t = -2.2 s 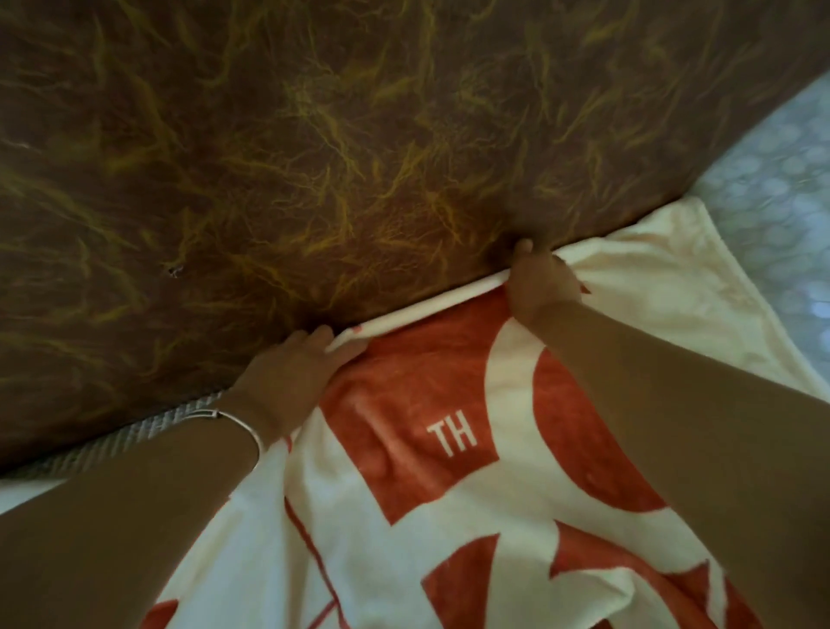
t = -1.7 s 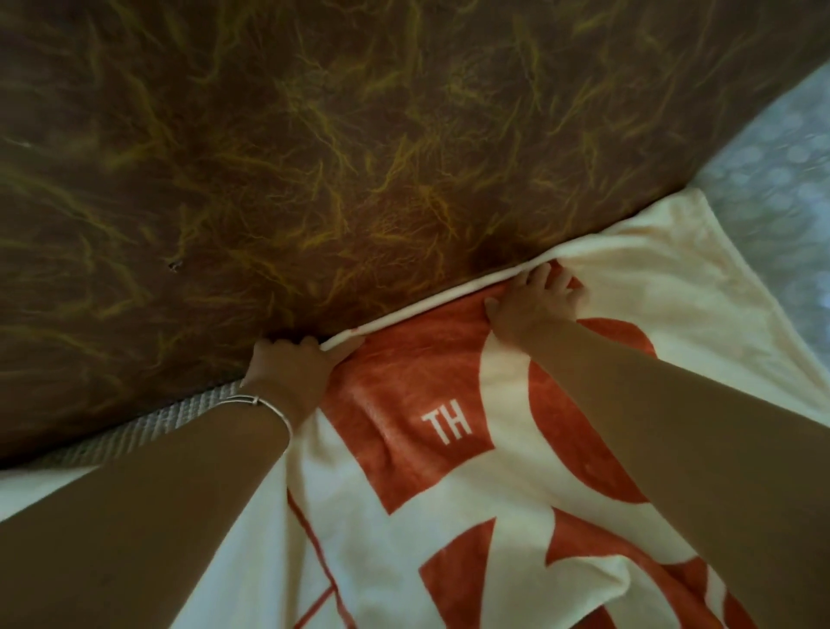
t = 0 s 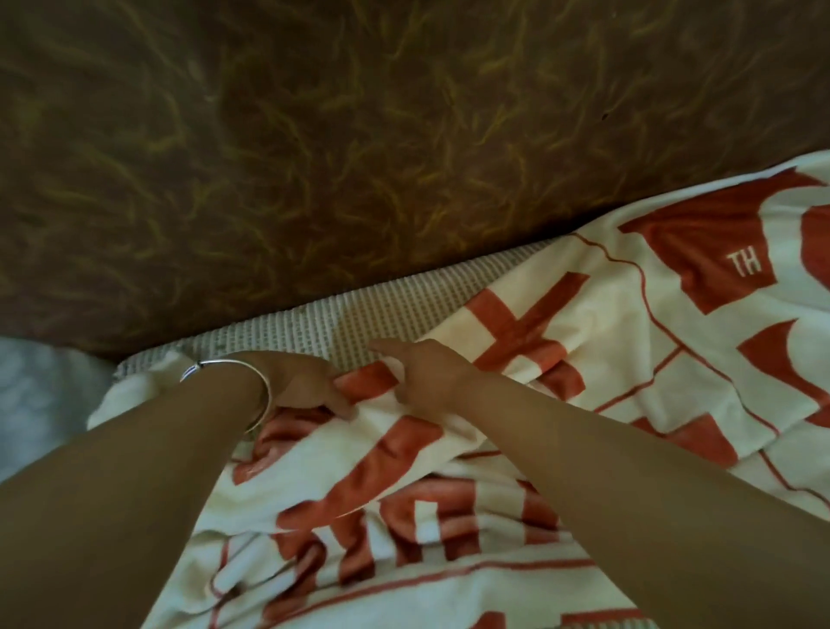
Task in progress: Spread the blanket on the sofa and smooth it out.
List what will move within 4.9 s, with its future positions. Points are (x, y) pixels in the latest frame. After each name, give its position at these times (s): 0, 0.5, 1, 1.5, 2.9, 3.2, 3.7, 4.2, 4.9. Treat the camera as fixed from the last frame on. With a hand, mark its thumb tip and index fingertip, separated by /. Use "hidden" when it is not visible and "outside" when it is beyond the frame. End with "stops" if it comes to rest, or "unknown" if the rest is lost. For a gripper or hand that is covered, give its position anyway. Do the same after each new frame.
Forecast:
cream blanket with red lettering: (584, 376) (441, 453) (402, 462) (309, 515) (202, 537) (224, 509) (164, 503) (220, 507) (395, 447)
left hand: (352, 415)/(340, 411) (184, 498)/(203, 451) (182, 458)/(192, 453) (91, 524)/(123, 504) outside/(36, 444) outside/(3, 416) outside (52, 399)/(102, 379) (207, 410)/(221, 375)
right hand: (398, 384)/(369, 341) (270, 467)/(276, 451) (254, 415)/(245, 375) (96, 558)/(135, 478) (1, 437)/outside (91, 412)/(106, 380) outside/(1, 353) (185, 348)/(195, 333) (276, 455)/(287, 450)

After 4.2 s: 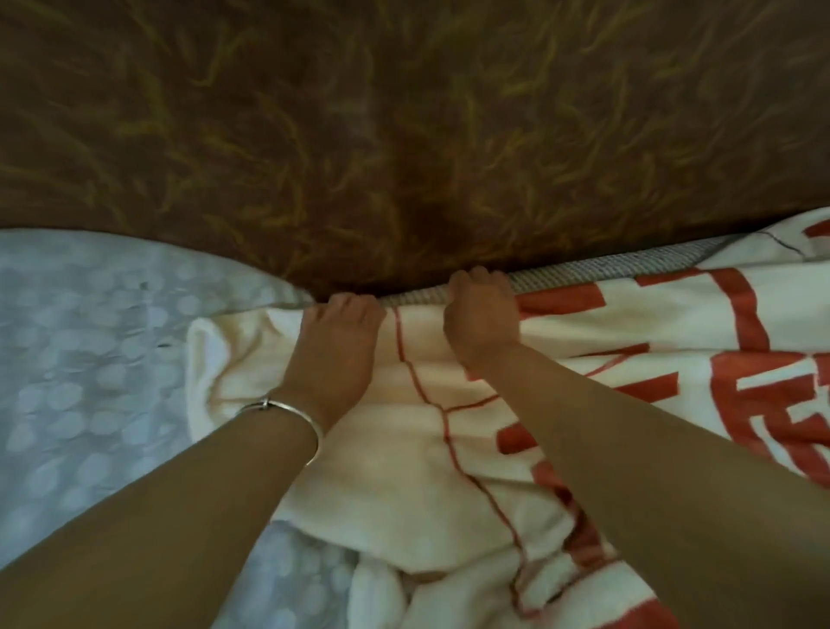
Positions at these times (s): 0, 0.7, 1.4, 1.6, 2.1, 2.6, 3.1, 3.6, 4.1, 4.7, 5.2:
cream blanket with red lettering: (532, 454) (666, 410) (635, 412) (632, 405) (587, 394) (518, 403) (472, 424) (447, 429) (488, 468) (668, 488) (763, 569)
left hand: (357, 333)/(375, 320) (449, 364)/(444, 333) (421, 365)/(425, 350) (455, 363)/(432, 357) (391, 277)/(382, 275) (304, 302)/(304, 268) (190, 322)/(199, 284) (179, 316)/(201, 280) (275, 368)/(317, 344) outside outside
right hand: (458, 298)/(453, 284) (542, 411)/(538, 409) (588, 301)/(576, 288) (588, 300)/(580, 293) (547, 267)/(545, 248) (445, 290)/(435, 270) (400, 285)/(397, 280) (371, 280)/(371, 272) (377, 319)/(383, 288) (574, 518)/(546, 490) outside

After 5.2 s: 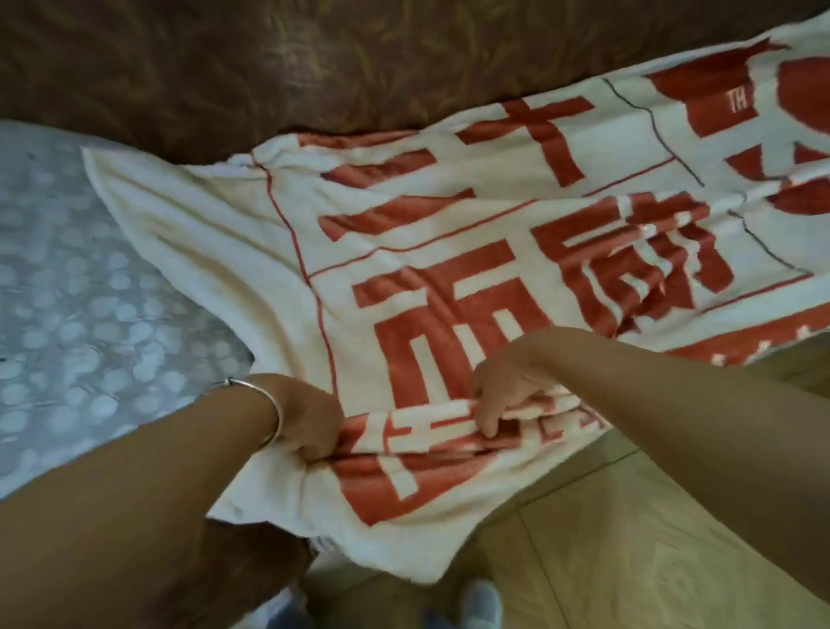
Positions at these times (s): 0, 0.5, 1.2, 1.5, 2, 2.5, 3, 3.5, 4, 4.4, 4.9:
cream blanket with red lettering: (532, 285) (491, 287) (438, 242) (429, 235) (369, 246) (335, 236) (329, 230) (298, 229) (289, 241) (295, 238) (354, 226)
right hand: (490, 433)/(482, 414) (403, 335)/(399, 338) (395, 164)/(387, 161) (385, 168)/(386, 153) (303, 161)/(275, 142) (261, 173)/(248, 159) (199, 172)/(185, 166) (87, 178)/(96, 185) (139, 147)/(137, 164) (107, 154)/(109, 178) (222, 161)/(234, 171)

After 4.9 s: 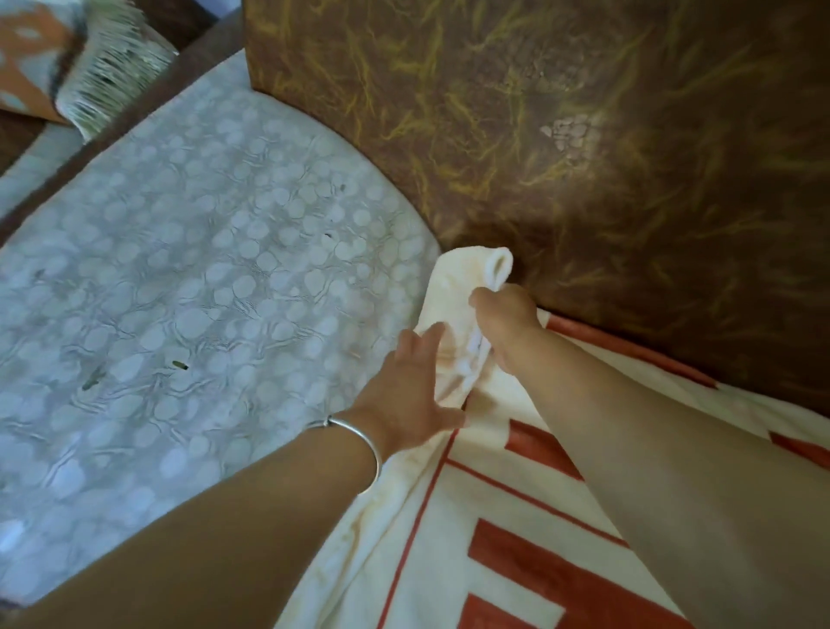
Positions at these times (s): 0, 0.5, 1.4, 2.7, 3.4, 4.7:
cream blanket with red lettering: (558, 480) (791, 600) (666, 541) (549, 473) (555, 470) (545, 461)
left hand: (472, 414)/(446, 316) (751, 508)/(708, 449) (536, 349)/(576, 372) (437, 339)/(465, 363) (484, 354)/(477, 357) (436, 335)/(441, 318)
right hand: (479, 295)/(481, 299) (720, 337)/(702, 347) (571, 305)/(556, 311) (466, 291)/(468, 303) (462, 275)/(496, 263) (450, 320)/(446, 295)

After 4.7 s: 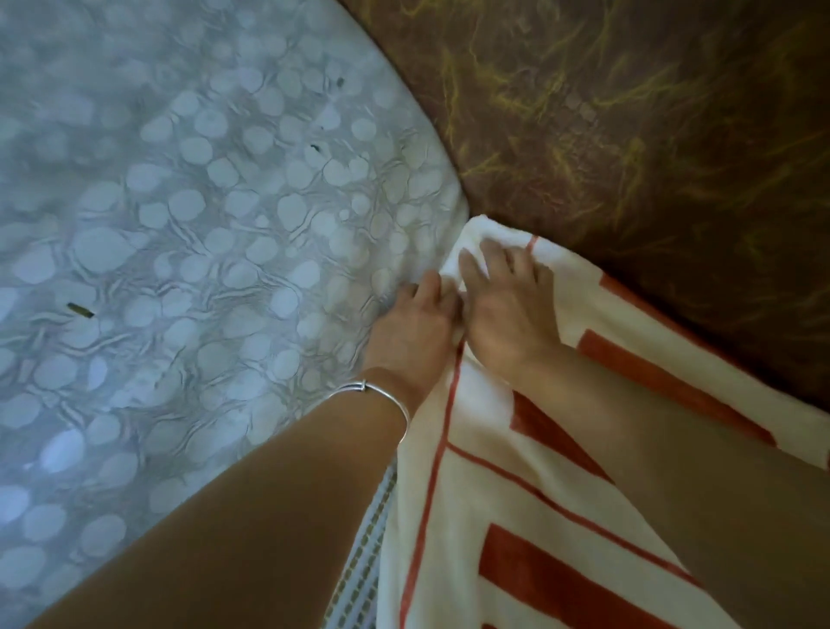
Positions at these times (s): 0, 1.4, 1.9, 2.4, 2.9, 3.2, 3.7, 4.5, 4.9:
cream blanket with red lettering: (571, 473) outside outside outside outside outside outside outside outside
left hand: (449, 303)/(455, 282) outside outside outside outside outside outside outside outside
right hand: (467, 285)/(463, 253) (451, 525)/(425, 502) outside outside (357, 575)/(331, 536) (370, 579)/(295, 554) outside outside (328, 547)/(317, 512)

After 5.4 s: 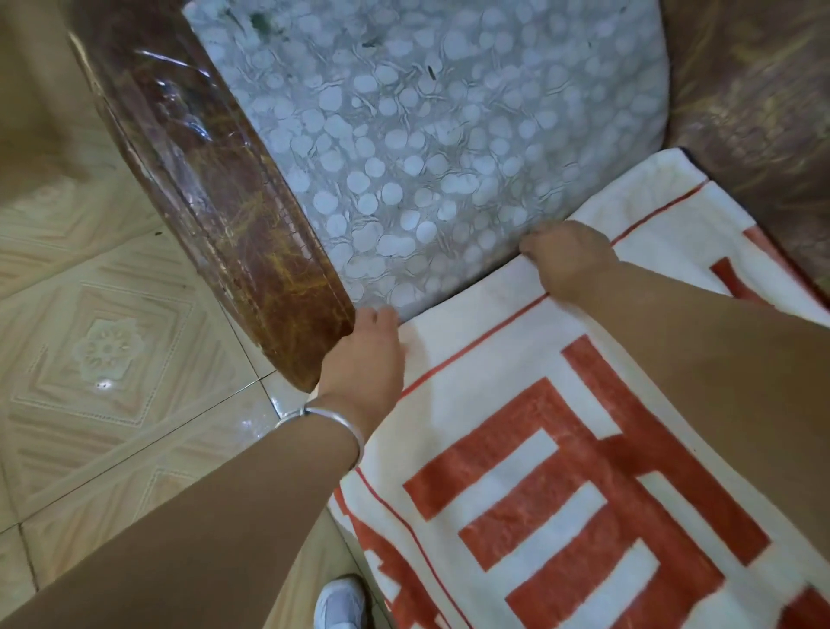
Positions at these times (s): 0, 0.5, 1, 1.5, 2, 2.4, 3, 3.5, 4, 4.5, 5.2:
cream blanket with red lettering: (610, 421) (616, 429) (696, 498) outside outside outside outside outside outside outside outside
left hand: (390, 342)/(392, 320) (409, 362)/(425, 327) (361, 462)/(336, 411) outside outside outside outside outside outside unknown
right hand: (548, 247)/(526, 244) (513, 261)/(532, 230) (536, 425)/(542, 361) outside outside outside outside outside outside outside outside

